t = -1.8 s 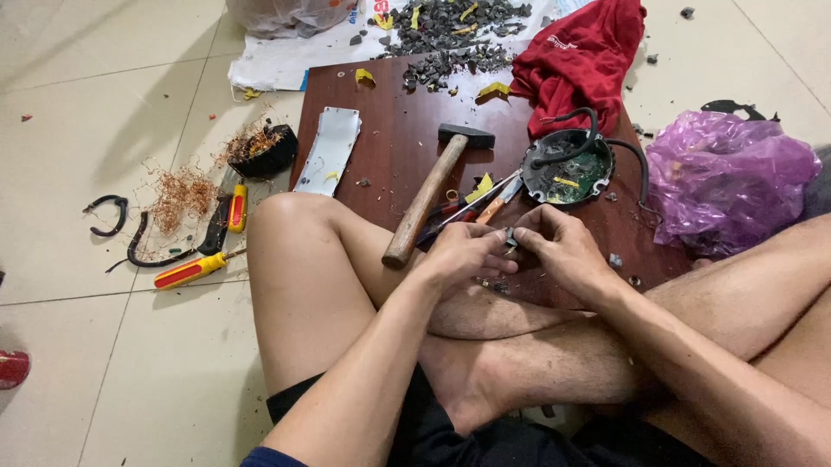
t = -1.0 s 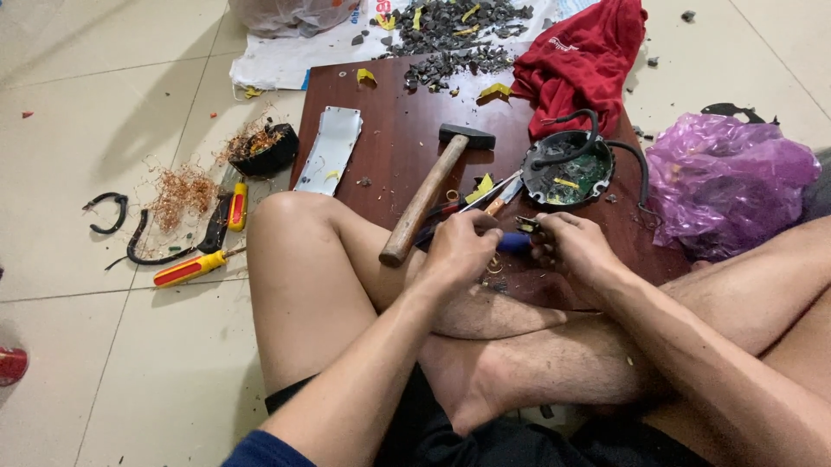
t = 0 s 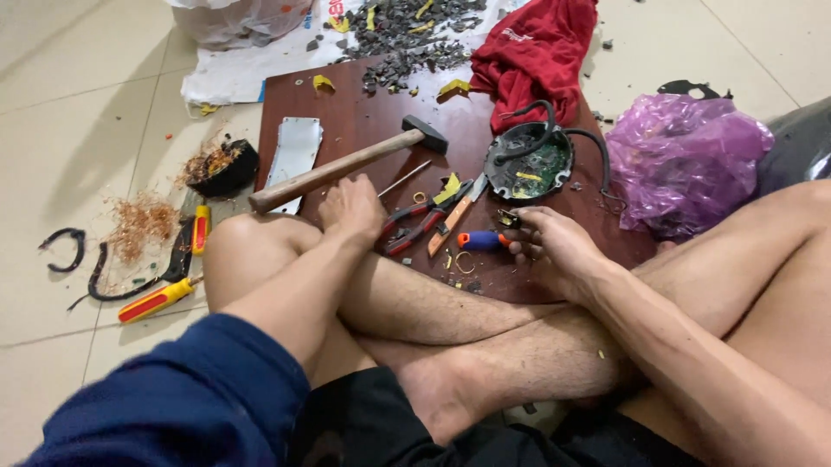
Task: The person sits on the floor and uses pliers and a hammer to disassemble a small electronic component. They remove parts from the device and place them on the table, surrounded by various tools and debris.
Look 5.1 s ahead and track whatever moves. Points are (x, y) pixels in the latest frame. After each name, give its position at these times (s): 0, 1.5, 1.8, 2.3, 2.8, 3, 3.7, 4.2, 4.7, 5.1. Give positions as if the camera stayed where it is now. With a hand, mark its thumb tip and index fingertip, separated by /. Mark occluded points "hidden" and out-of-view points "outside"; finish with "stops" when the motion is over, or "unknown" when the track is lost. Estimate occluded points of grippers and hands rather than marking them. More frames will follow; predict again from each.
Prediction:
small black electronic component: (509, 218) (515, 196) (521, 199) (522, 202) hidden hidden hidden hidden hidden hidden
red and black pliers: (426, 218) (455, 198) (469, 212) (472, 216) (464, 198) (485, 201) (514, 204) (507, 214) (537, 234) (545, 233)
long thin screwdriver with dark blue handle: (387, 191) (371, 199) stops
left hand: (369, 199)/(362, 196) (427, 227)/(442, 195) (460, 234)/(451, 201) (447, 236)/(447, 216) (465, 228)/(449, 218) (492, 236)/(472, 228) (518, 240)/(503, 229) (505, 249)/(493, 238) (527, 264)/(508, 263) (540, 258)/(521, 270)
right hand: (519, 211)/(514, 209) (529, 194)/(532, 201) (527, 193)/(526, 210) (526, 195)/(526, 211) (460, 273)/(441, 239) (434, 297)/(430, 243) (462, 273)/(464, 247) (549, 167)/(545, 185) (554, 173)/(548, 203) (571, 193)/(557, 223)

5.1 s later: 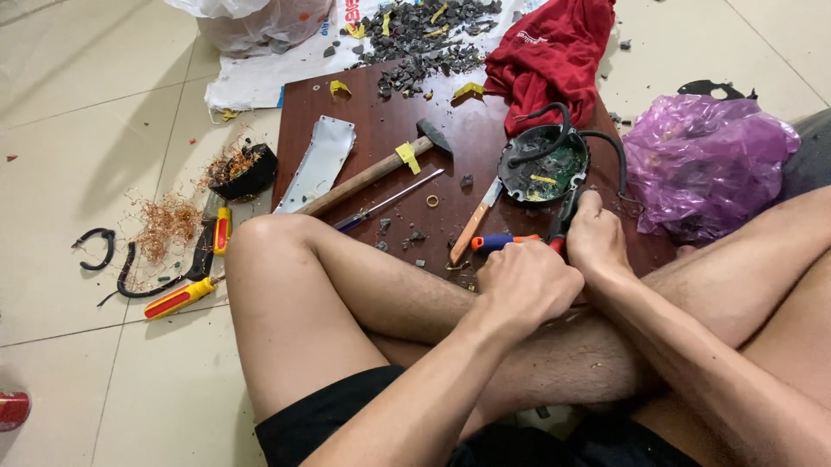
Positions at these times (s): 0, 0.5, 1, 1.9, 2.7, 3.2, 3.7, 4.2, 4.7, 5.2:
small black electronic component: hidden hidden (555, 205) (531, 198) (533, 201) hidden hidden hidden hidden hidden
red and black pliers: (558, 236) (529, 257) (466, 216) (465, 213) (487, 227) (499, 210) (503, 232) (524, 258) (521, 268) (523, 256)
left hand: (553, 261)/(534, 273) (551, 270)/(550, 268) (480, 239)/(476, 246) (469, 232)/(462, 196) (470, 240)/(467, 230) (501, 241)/(486, 249) (489, 255)/(477, 255) (546, 277)/(542, 290) (553, 268)/(557, 287) (539, 281)/(533, 300)
right hand: (586, 196)/(572, 226) (574, 191)/(550, 224) (568, 197)/(531, 208) (539, 199)/(528, 210) (520, 205)/(519, 230) (555, 202)/(537, 221) (546, 197)/(538, 226) (584, 182)/(559, 222) (568, 188)/(553, 235) (577, 183)/(557, 233)

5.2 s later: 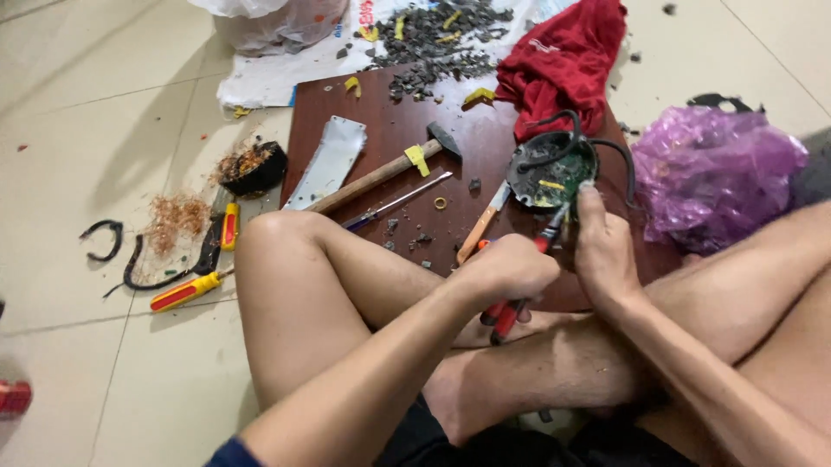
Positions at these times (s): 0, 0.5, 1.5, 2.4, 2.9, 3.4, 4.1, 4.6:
small black electronic component: hidden (542, 204) (532, 229) (513, 245) (503, 253) stops
red and black pliers: (532, 259) (435, 178) (427, 212) (418, 220) stops
blue and orange screwdriver: (510, 249) (510, 249) (510, 249) (517, 248) (533, 230) (546, 206) (518, 219) (519, 223)
left hand: (548, 285)/(542, 304) (445, 205)/(437, 201) (432, 233)/(419, 203) (518, 274)/(508, 261) (505, 262)/(501, 246) (496, 261)/(501, 247) stops
right hand: (587, 190)/(565, 239) (553, 202)/(551, 207) (525, 244)/(541, 222) (539, 257)/(539, 237) (541, 245)/(553, 237) (534, 230)/(553, 233) (512, 235)/(521, 225) (513, 239)/(522, 230)

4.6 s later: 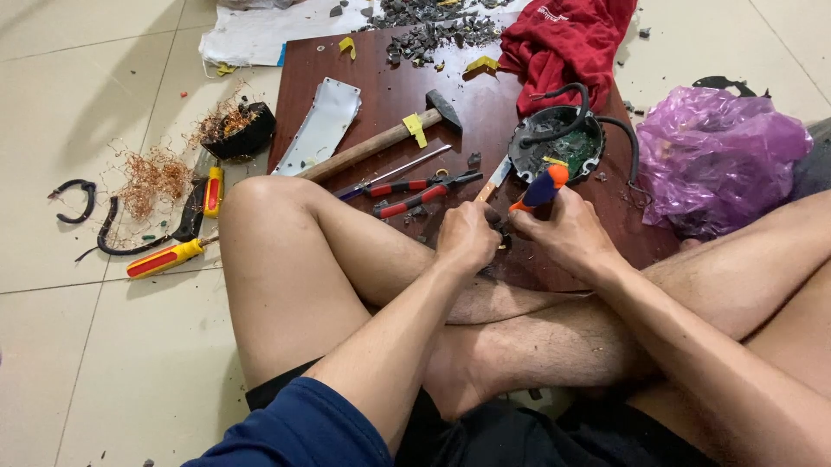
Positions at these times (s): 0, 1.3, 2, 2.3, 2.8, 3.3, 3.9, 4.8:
wooden-handled hammer: (379, 143) (379, 143) (404, 97) (475, 136) (488, 201) (428, 162) (466, 120) (453, 153)
blue and orange screwdriver: (540, 188) (522, 188) (521, 190) (521, 189) (542, 187) (561, 185) (572, 185) (551, 185)
strip of yellow tape: (415, 128) (415, 128) (436, 85) (511, 78) (526, 181) (466, 255) stops
left hand: (488, 237)/(500, 225) (483, 223)/(487, 214) (395, 107)/(375, 124) (449, 198)/(426, 209) (457, 293)/(415, 313) (414, 204)/(399, 228) (469, 172)/(460, 143) (499, 234)/(502, 223)
right hand: (514, 215)/(522, 206) (502, 216)/(521, 208) (501, 217)/(517, 211) (504, 216)/(519, 210) (490, 234)/(508, 235) (529, 206)/(548, 208) (541, 199)/(553, 206) (523, 203)/(539, 202)

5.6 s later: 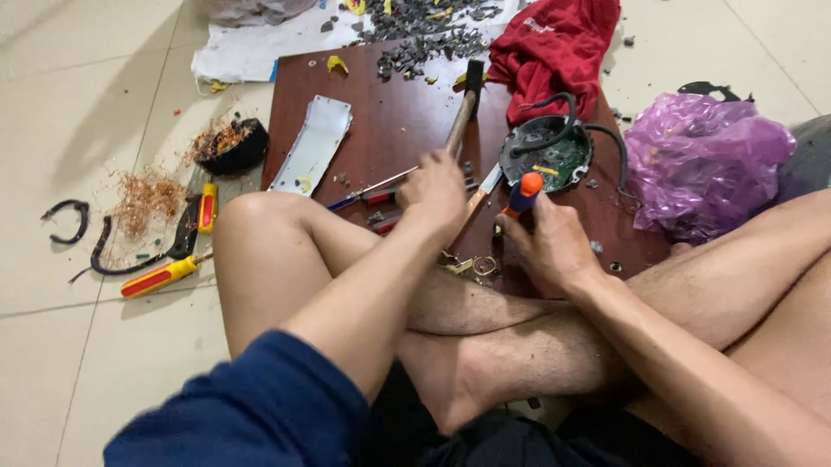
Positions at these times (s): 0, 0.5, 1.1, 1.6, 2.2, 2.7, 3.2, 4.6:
small black electronic component: (499, 231) (499, 231) (499, 231) (499, 231) (499, 231) (499, 231) (509, 209) (502, 229)
wooden-handled hammer: (452, 145) (467, 171) (475, 181) (480, 191) (445, 171) (423, 133) (434, 161) (434, 161)
blue and orange screwdriver: (522, 197) (521, 193) (518, 195) (517, 195) (514, 203) (559, 202) (555, 216) (516, 204)
left hand: (445, 177)/(437, 162) (456, 237)/(435, 226) (447, 268)/(407, 276) (446, 283)/(406, 278) (427, 252)/(389, 260) (409, 150)/(400, 147) (497, 233)/(498, 214) (514, 240)/(498, 214)
right hand: (506, 222)/(522, 213) (502, 218)/(520, 208) (500, 218)/(519, 214) (499, 218)/(517, 211) (491, 226)/(511, 227) (536, 227)/(554, 236) (540, 235)/(553, 254) (514, 223)/(508, 217)

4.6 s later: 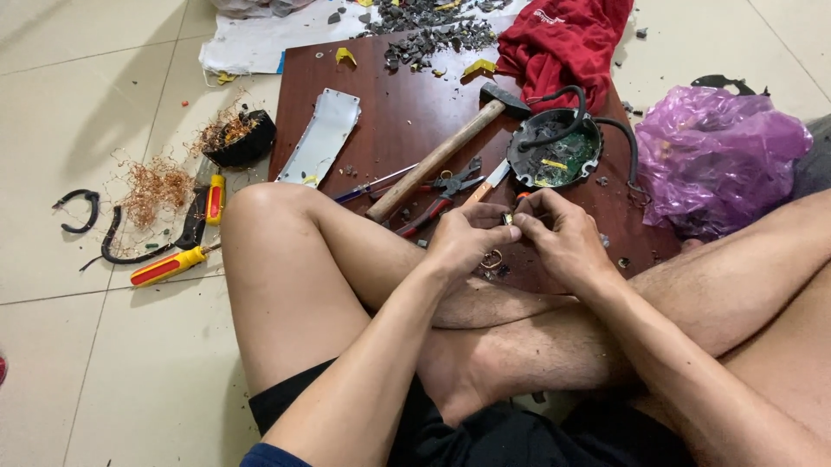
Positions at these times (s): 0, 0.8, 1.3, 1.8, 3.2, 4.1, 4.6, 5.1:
blue and orange screwdriver: (523, 198) (522, 198) (524, 199) (526, 206) (525, 204) (526, 204) (527, 204) (534, 213)
left hand: (520, 234)/(504, 208) (504, 222)/(498, 202) (504, 223)/(509, 206) (511, 229)/(512, 213) (511, 225)/(511, 222) (522, 225)/(509, 207) (518, 227)/(515, 207) (489, 232)/(495, 222)
right hand: (521, 217)/(514, 211) (506, 223)/(506, 206) (508, 218)/(510, 212) (520, 221)/(518, 223) (519, 220)/(516, 224) (515, 216)/(509, 215) (524, 215)/(519, 217) (533, 231)/(552, 222)

